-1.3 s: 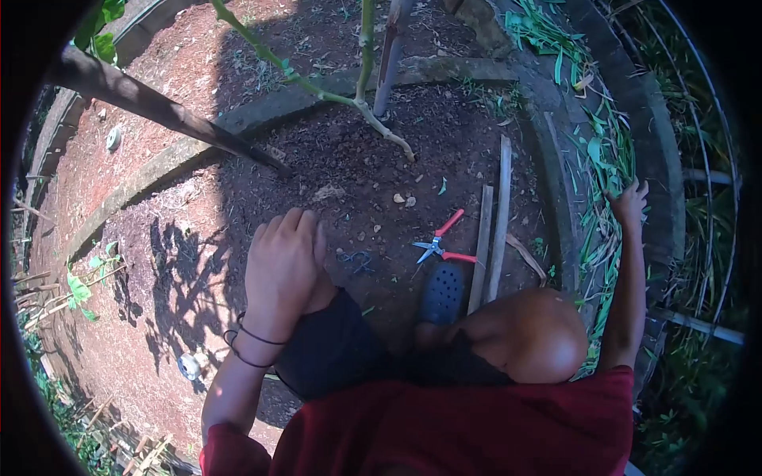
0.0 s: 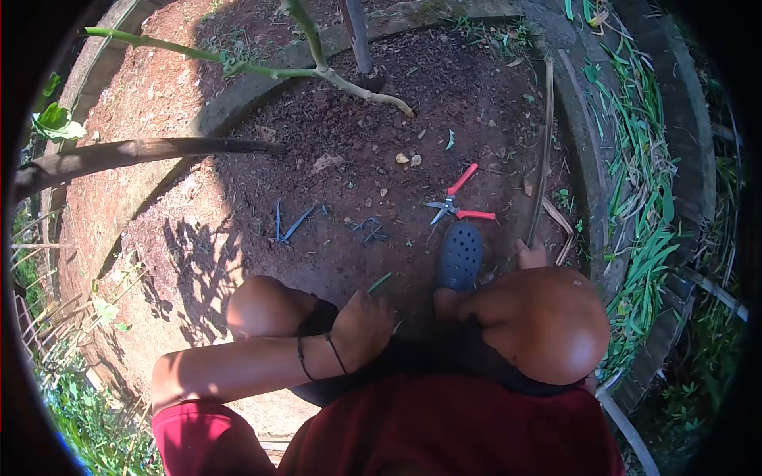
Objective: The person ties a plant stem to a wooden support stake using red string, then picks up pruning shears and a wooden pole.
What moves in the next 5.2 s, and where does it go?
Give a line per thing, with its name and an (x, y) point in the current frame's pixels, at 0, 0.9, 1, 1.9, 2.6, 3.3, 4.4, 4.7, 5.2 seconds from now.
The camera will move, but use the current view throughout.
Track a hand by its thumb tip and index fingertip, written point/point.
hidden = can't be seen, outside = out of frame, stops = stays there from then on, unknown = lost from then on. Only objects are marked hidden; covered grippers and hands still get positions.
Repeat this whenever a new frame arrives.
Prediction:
long wooden slats: (536, 208) (566, 208) (559, 218) (561, 260) (616, 391) (669, 451) hidden hidden hidden
bunch of blue string ties: (368, 228) (368, 228) (368, 228) (379, 223) (363, 366) outside hidden outside hidden
left hand: (382, 325)/(379, 316) (300, 233)/(270, 209) (307, 229)/(281, 210) (381, 238)/(367, 222) (376, 404)/(355, 386) unknown
right hand: (506, 259)/(506, 255) (544, 209)/(554, 223) (529, 234)/(540, 247) (525, 272)/(531, 284) (602, 384)/(586, 389) outside unknown

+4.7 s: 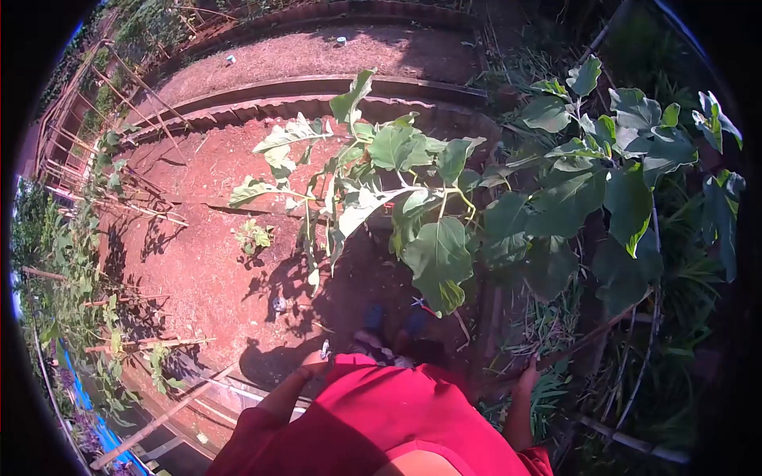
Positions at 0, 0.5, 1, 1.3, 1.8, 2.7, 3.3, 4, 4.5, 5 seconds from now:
long wooden slats: (557, 355) (548, 393) (530, 434) (538, 439) (564, 425) (598, 386) (646, 348) (700, 264) (692, 206) (667, 161)
bunch of blue string ties: (325, 350) (320, 321) (321, 308) (344, 304) (405, 328) (447, 310) (486, 283) (568, 262) (589, 223) (586, 190)
left hand: (329, 357)/(325, 358) (324, 330)/(320, 332) (324, 314)/(321, 311) (345, 316)/(343, 313) (412, 340)/(404, 337) (460, 317)/(447, 312) (497, 292)/(487, 289) (578, 265)/(573, 272) (598, 224)/(595, 229) (596, 189)/(591, 195)
right hand: (533, 354)/(530, 361) (524, 383)/(517, 392) (515, 416)/(509, 421) (520, 423)/(513, 430) (543, 420)/(538, 427) (584, 384)/(580, 390) (637, 340)/(634, 348) (703, 256)/(700, 262) (691, 199)/(689, 206) (666, 152)/(664, 159)

